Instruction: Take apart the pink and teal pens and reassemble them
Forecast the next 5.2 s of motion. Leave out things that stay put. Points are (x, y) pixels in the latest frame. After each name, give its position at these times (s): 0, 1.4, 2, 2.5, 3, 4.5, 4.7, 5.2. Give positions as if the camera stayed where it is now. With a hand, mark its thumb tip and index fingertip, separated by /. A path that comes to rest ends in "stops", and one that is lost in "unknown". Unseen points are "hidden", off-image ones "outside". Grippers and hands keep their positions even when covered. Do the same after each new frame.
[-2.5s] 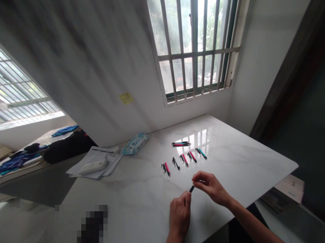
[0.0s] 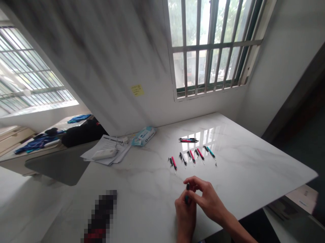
teal pen barrel: (187, 198) (185, 197) (184, 195) (183, 195) (185, 196) hidden (197, 181) (212, 163)
black pen grip section: (188, 188) (186, 168) (221, 163) (218, 164) stops
thin pen refill: hidden (185, 186) (184, 183) (184, 184) (187, 184) (210, 175) hidden hidden
left hand: (193, 194)/(195, 197) (192, 193)/(185, 205) (192, 191)/(184, 203) (192, 191)/(185, 203) (194, 190)/(190, 202) unknown
right hand: (189, 193)/(184, 185) (189, 172)/(186, 159) (222, 165)/(218, 158) (219, 164)/(217, 160) (190, 190)/(188, 187) (212, 180)/(209, 176) (227, 165)/(225, 163) (226, 164)/(222, 164)

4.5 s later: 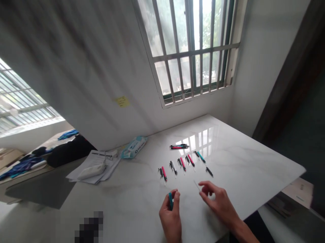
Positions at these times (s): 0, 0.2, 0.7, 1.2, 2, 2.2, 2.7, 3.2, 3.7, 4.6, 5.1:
teal pen barrel: hidden (186, 194) (203, 171) (205, 173) (197, 182) (191, 191) (198, 186) (223, 169) (218, 169) (214, 170) (214, 174)
thin pen refill: (198, 186) hidden hidden hidden (217, 185) stops
right hand: (201, 191)/(199, 187) (217, 171)/(215, 170) (217, 170)/(213, 171) (215, 171)/(212, 172) (199, 196)/(202, 196) (195, 197)/(196, 195) (197, 180)/(194, 175) (223, 172)/(219, 168) (221, 175)/(217, 175) stops

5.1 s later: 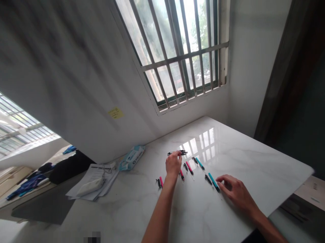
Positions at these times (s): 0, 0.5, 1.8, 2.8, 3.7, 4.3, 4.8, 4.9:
pink pen barrel: hidden hidden (186, 224) (186, 223) (183, 232) (180, 228) stops
black pen grip section: hidden hidden (185, 224) (185, 218) (187, 220) (176, 221) (174, 221) (174, 224)
left hand: (181, 157)/(182, 155) (177, 153)/(179, 155) (182, 232)/(187, 226) (183, 227)/(186, 222) (183, 231)/(189, 235) (177, 230)/(183, 231) (177, 231)/(183, 226) (176, 231)/(183, 227)
right hand: (219, 183)/(218, 184) (219, 180)/(218, 183) (183, 210)/(194, 220) (194, 187)/(191, 187) (174, 226)/(191, 228) (174, 230)/(169, 210) (176, 230)/(169, 209) (175, 231)/(168, 208)

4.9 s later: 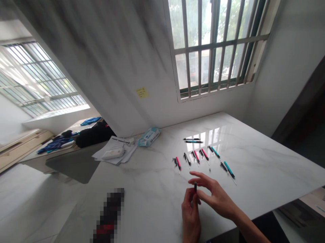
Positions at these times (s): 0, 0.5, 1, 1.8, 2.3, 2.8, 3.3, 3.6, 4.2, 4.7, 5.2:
pink pen barrel: (195, 194) (192, 194) (194, 193) (193, 191) (195, 192) (198, 195) (195, 193) (195, 194) (195, 192) (189, 188) (192, 184)
black pen grip section: (196, 187) (193, 187) (195, 177) (217, 164) (213, 168) stops
thin pen refill: hidden hidden (193, 186) hidden hidden hidden hidden hidden hidden (196, 201) (198, 196)
left hand: (195, 193)/(199, 193) (193, 193)/(197, 193) (193, 193)/(196, 201) (193, 192)/(198, 195) (195, 193)/(199, 196) (204, 196)/(198, 190) (205, 195)/(198, 189) (198, 193)/(199, 193) (193, 192)/(200, 195) (186, 188)/(189, 179) (189, 184)/(192, 176)
right hand: (197, 191)/(190, 175) (195, 189)/(190, 179) (195, 181)/(192, 172) (217, 167)/(214, 159) (212, 171)/(209, 166) (200, 201)/(196, 198) (197, 192)/(194, 192) (207, 170)/(206, 171) (214, 171)/(216, 173) (201, 201)/(203, 202) (204, 203)/(205, 207)

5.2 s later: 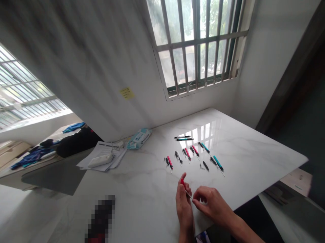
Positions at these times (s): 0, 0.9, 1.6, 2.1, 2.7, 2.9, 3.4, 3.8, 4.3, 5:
pink pen barrel: (183, 184) (200, 168) (197, 166) (193, 171) (201, 178) (204, 178) (212, 163) (209, 164) (209, 164) (210, 167)
thin pen refill: (189, 195) hidden hidden hidden hidden hidden (212, 176) stops
left hand: (179, 184)/(183, 175) (201, 170)/(202, 169) (197, 168)/(199, 166) (193, 166)/(198, 164) (198, 181)/(197, 180) (203, 183)/(201, 181) (202, 180)/(200, 179) (204, 175)/(206, 174) (202, 172)/(206, 172) (205, 171)/(208, 171)
right hand: (195, 201)/(196, 205) (213, 171)/(215, 173) (212, 172)/(213, 173) (199, 180)/(201, 180) (205, 173)/(203, 170) (206, 169)/(203, 168) (217, 166)/(217, 165) (213, 169)/(213, 169) (213, 169)/(211, 171) (223, 163)/(219, 163)

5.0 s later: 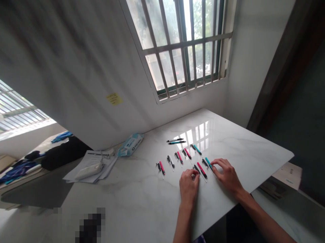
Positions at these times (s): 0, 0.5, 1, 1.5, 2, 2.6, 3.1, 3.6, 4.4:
teal pen with black grip: (177, 142) (177, 142) (180, 142) (172, 150) (178, 201) (180, 205) (181, 212) (179, 209) (179, 207)
left hand: (197, 176)/(200, 175) (194, 170)/(195, 168) (177, 142)/(179, 141) (172, 153)/(175, 148) (178, 206)/(179, 201) (180, 207)/(184, 202) (185, 209)/(186, 205) (180, 207)/(181, 202) (179, 207)/(186, 209)
right hand: (214, 166)/(211, 166) (214, 167)/(211, 166) (213, 164)/(212, 164) (213, 164)/(213, 164) (195, 187)/(205, 199) (181, 195)/(186, 201) (184, 197)/(184, 197) (184, 175)/(181, 175) (174, 201)/(187, 206)

